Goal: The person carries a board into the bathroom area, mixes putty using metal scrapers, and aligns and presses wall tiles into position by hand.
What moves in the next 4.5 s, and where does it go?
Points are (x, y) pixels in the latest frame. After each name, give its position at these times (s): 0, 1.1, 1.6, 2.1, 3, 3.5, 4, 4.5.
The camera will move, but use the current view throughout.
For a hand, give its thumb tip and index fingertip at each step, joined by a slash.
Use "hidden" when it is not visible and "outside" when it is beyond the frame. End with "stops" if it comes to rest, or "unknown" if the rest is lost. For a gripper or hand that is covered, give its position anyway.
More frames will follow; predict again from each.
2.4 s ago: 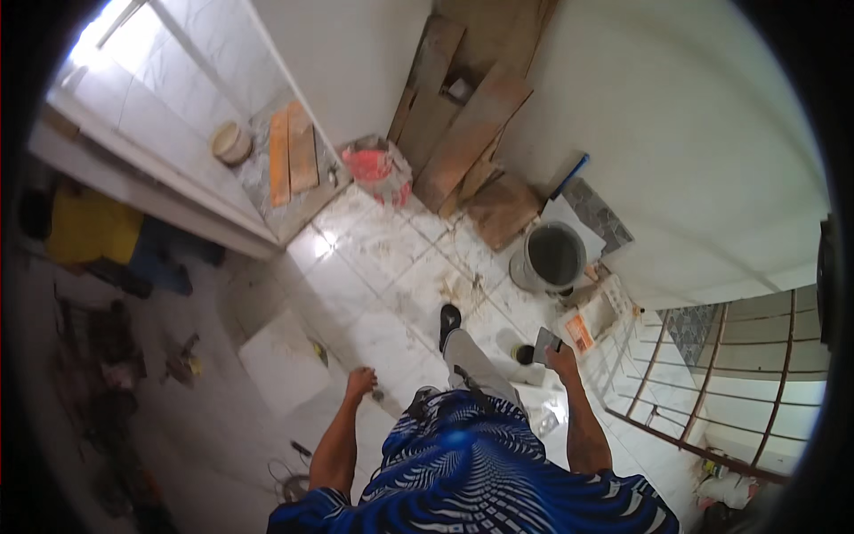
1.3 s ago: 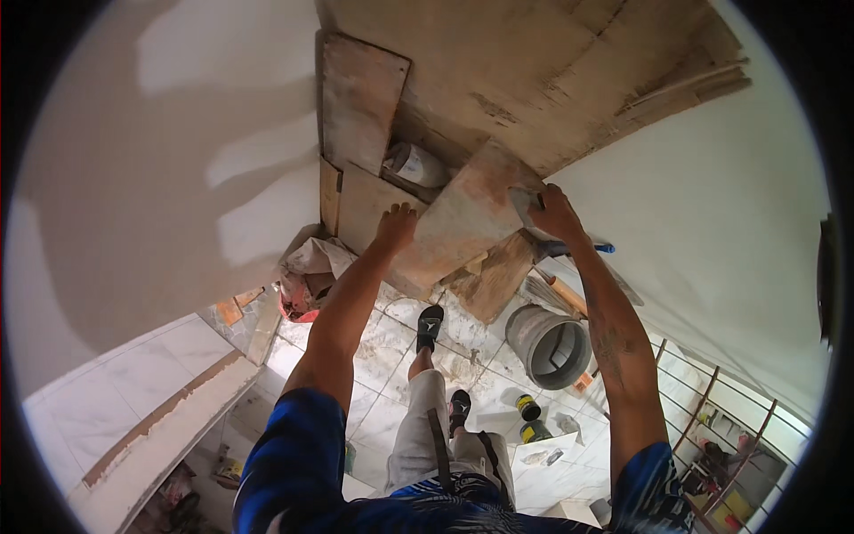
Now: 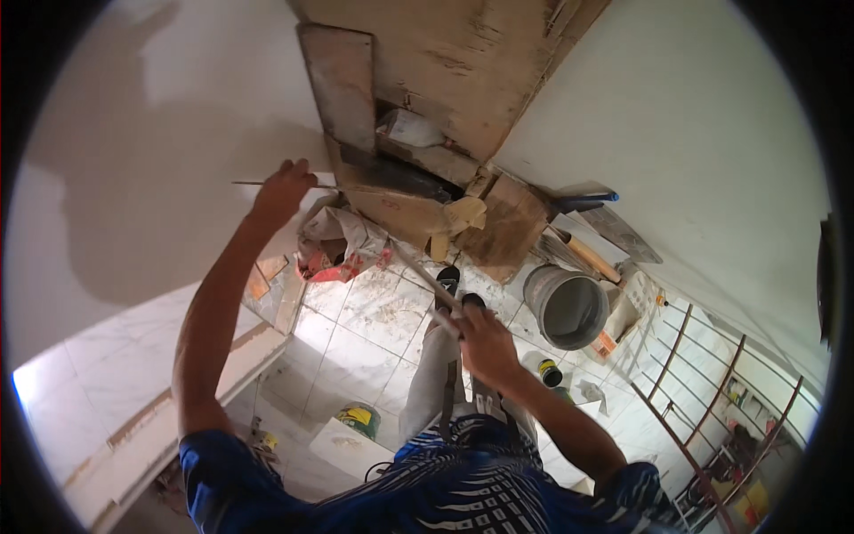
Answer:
gray metal scraper: (448, 322) hidden (276, 331) (174, 333) (171, 293) (153, 293) (134, 272) (178, 296)
stained plywood board: (283, 184) (249, 476) (210, 467) (167, 477) (137, 378) (122, 357) (91, 368) (110, 387)
long reddish-brown wooden plank: (427, 278) (469, 194) (438, 251) (438, 251) (438, 251) (438, 251) (438, 251) hidden
left hand: (298, 188)/(309, 183) (259, 527)/(249, 520) (163, 476)/(160, 468) (191, 505)/(179, 500) (260, 445)/(247, 438) (244, 408)/(235, 397) (181, 374)/(180, 365) (207, 389)/(205, 379)
right hand: (463, 340)/(463, 324) (506, 140)/(505, 134) (281, 331)/(282, 320) (155, 326)/(169, 334) (158, 287)/(172, 282) (144, 288)/(151, 281) (124, 260)/(133, 266) (168, 288)/(179, 287)

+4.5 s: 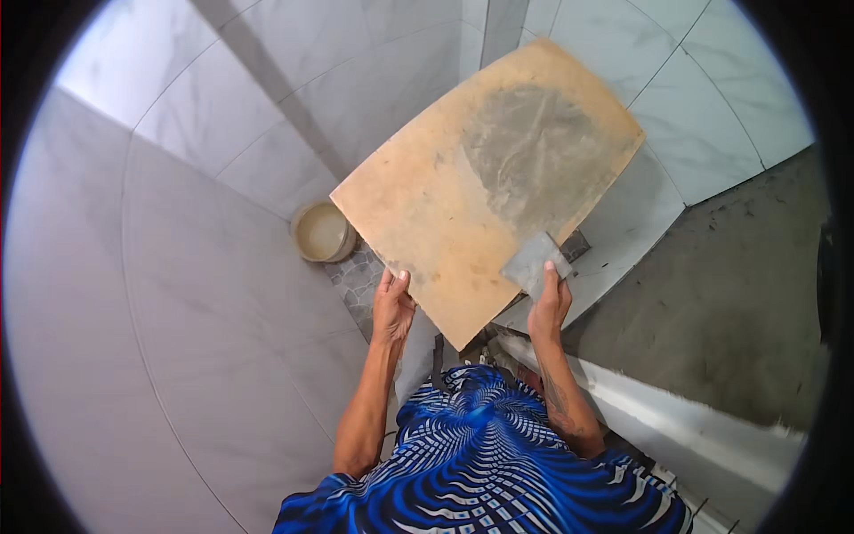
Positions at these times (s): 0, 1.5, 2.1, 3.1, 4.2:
gray metal scraper: (536, 264) (487, 280) (479, 291) (504, 341) (527, 421)
stained plywood board: (483, 187) (466, 182) (458, 179) (467, 187) (467, 187)
left hand: (407, 274)/(403, 253) (438, 205)/(436, 206) (426, 208)/(419, 213) (356, 350)/(360, 354) (418, 331)/(415, 331)
right hand: (554, 263)/(543, 263) (490, 282)/(492, 278) (482, 291)/(484, 290) (505, 346)/(509, 353) (529, 421)/(525, 419)

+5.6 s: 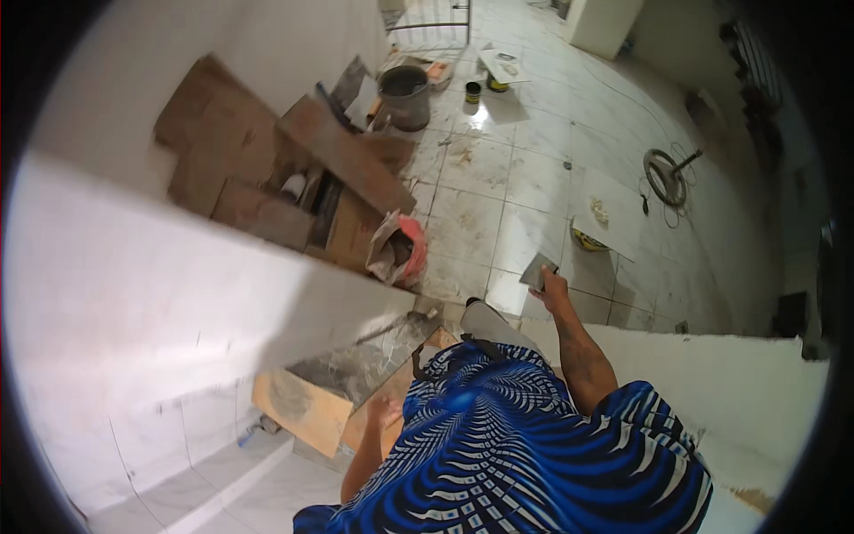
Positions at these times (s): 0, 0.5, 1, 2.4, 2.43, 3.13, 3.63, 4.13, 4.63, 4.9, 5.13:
gray metal scraper: (538, 272) (582, 218) (615, 163) (497, 13) (494, 17) (484, 45) (490, 36) (509, 11) (526, 30) (517, 66) (526, 120)
white tile with putty: (503, 65) (503, 65) (503, 65) (503, 65) (503, 65) (490, 70) (497, 61) (529, 42) (560, 65) (561, 105) (572, 152)
putty-smeared dark metal scraper: (507, 56) (507, 56) (507, 56) (507, 56) (507, 56) (493, 59) (499, 51) (523, 27) (546, 47) (536, 78) (540, 124)
left hand: (397, 403)/(397, 401) (439, 315)/(439, 318) (484, 128)/(485, 133) (497, 41)/(499, 45) (498, 45)/(499, 48) (496, 78)/(499, 79) (502, 71)/(501, 74) (552, 52)/(549, 55) (604, 78)/(602, 89) (610, 110)/(607, 120) (619, 147)/(615, 155)
right hand: (544, 264)/(540, 267) (585, 210)/(581, 219) (616, 158)/(614, 166) (498, 10)/(496, 14) (495, 15)/(493, 19) (482, 43)/(481, 47) (488, 34)/(487, 38) (509, 7)/(506, 12) (524, 26)/(521, 33) (515, 60)/(512, 69) (523, 113)/(517, 123)

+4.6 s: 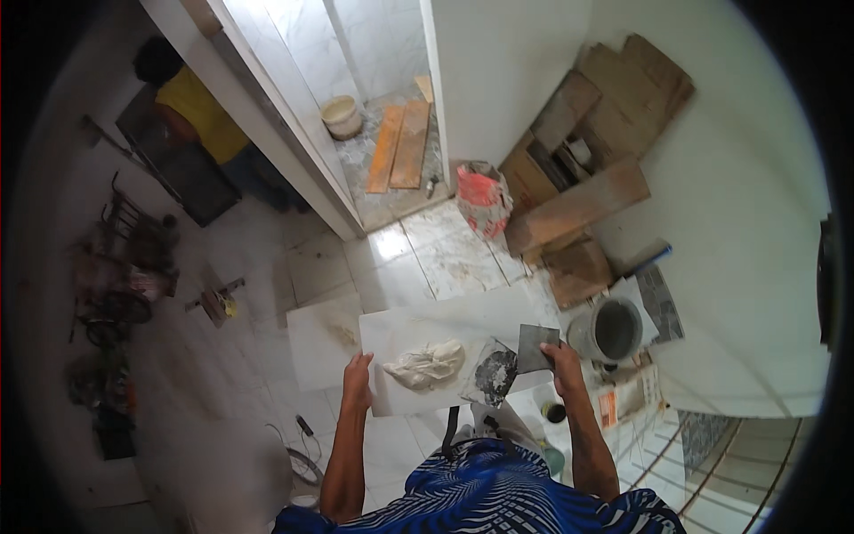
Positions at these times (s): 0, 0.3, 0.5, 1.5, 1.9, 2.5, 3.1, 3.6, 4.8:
gray metal scraper: (536, 347) (482, 198) (424, 123) (379, 51) (397, 35) (427, 40) (460, 61) stops
white tile with putty: (451, 352) (413, 244) (379, 182) (356, 84) (371, 57) (405, 56) (441, 74) stops
putty-smeared dark metal scraper: (491, 372) (462, 248) (420, 172) (379, 73) (390, 52) (418, 56) (454, 75) stops
left hand: (370, 352)/(369, 348) (346, 265)/(348, 264) (326, 205)/(328, 207) (325, 82)/(323, 87) (341, 47)/(341, 50) (379, 43)/(380, 44) (418, 65)/(418, 67) (426, 75)/(426, 77) (424, 73)/(423, 74)
right hand: (544, 343)/(539, 337) (487, 192)/(484, 195) (428, 116)/(429, 120) (380, 48)/(383, 51) (398, 32)/(399, 35) (428, 37)/(431, 41) (460, 58)/(463, 62) (463, 64)/(468, 67) (457, 63)/(461, 66)

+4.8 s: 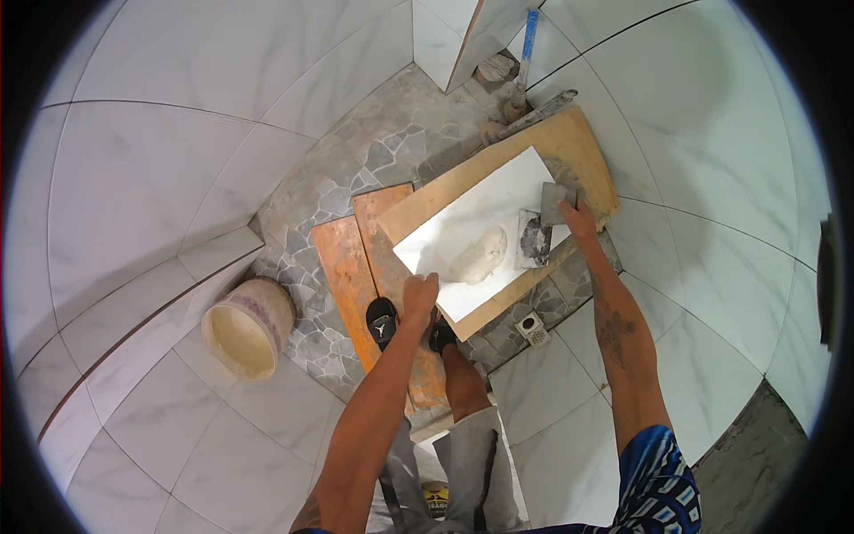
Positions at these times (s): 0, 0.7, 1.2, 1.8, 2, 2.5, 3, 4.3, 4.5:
gray metal scraper: (556, 204) outside outside outside outside outside outside outside outside
white tile with putty: (482, 235) (506, 242) stops
putty-smeared dark metal scraper: (534, 239) (551, 248) stops
left hand: (435, 275)/(434, 283) outside outside outside outside outside outside unknown
right hand: (561, 200)/(566, 198) outside outside outside outside outside outside outside outside

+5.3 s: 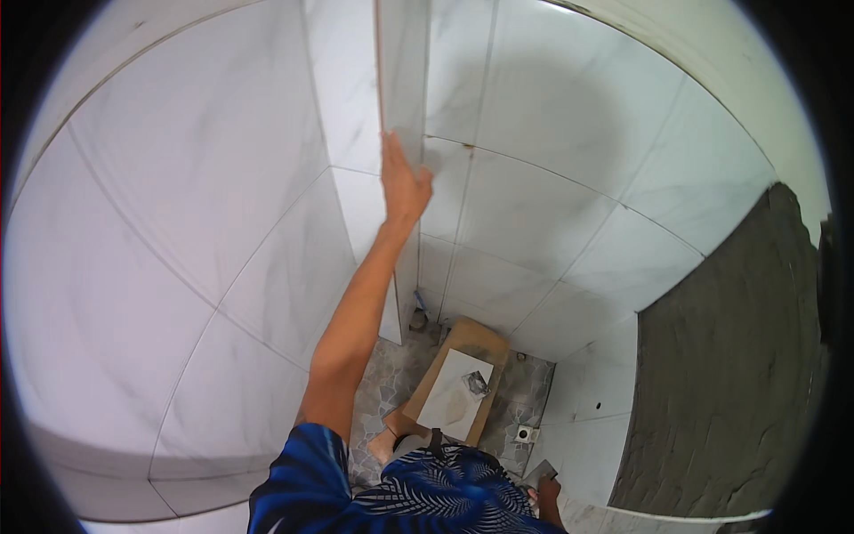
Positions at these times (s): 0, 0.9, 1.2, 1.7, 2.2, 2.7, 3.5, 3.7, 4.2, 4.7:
gray metal scraper: (542, 474) (554, 482) (558, 485) (551, 477) (534, 488) (551, 460) (502, 446) (495, 448) (489, 449) (488, 454)
putty-smeared dark metal scraper: (475, 383) (475, 383) (475, 383) (475, 383) (475, 383) (475, 383) (475, 383) (475, 383) (472, 377) (457, 381)
left hand: (424, 169)/(395, 134) (450, 175)/(434, 140) (451, 182)/(430, 149) (436, 316)/(424, 299) (389, 419)/(388, 420) (426, 424)/(424, 423) (498, 380)/(500, 378) (492, 381)/(496, 380) (490, 384)/(492, 384) (467, 379)/(461, 377)
right hand: (543, 476)/(543, 475) (553, 482)/(553, 483) (556, 483)/(553, 486) (548, 480)/(546, 480) (536, 487)/(536, 488) (553, 461)/(551, 460) (506, 445)/(503, 446) (499, 448)/(495, 449) (493, 448)/(490, 450) (492, 454)/(489, 455)

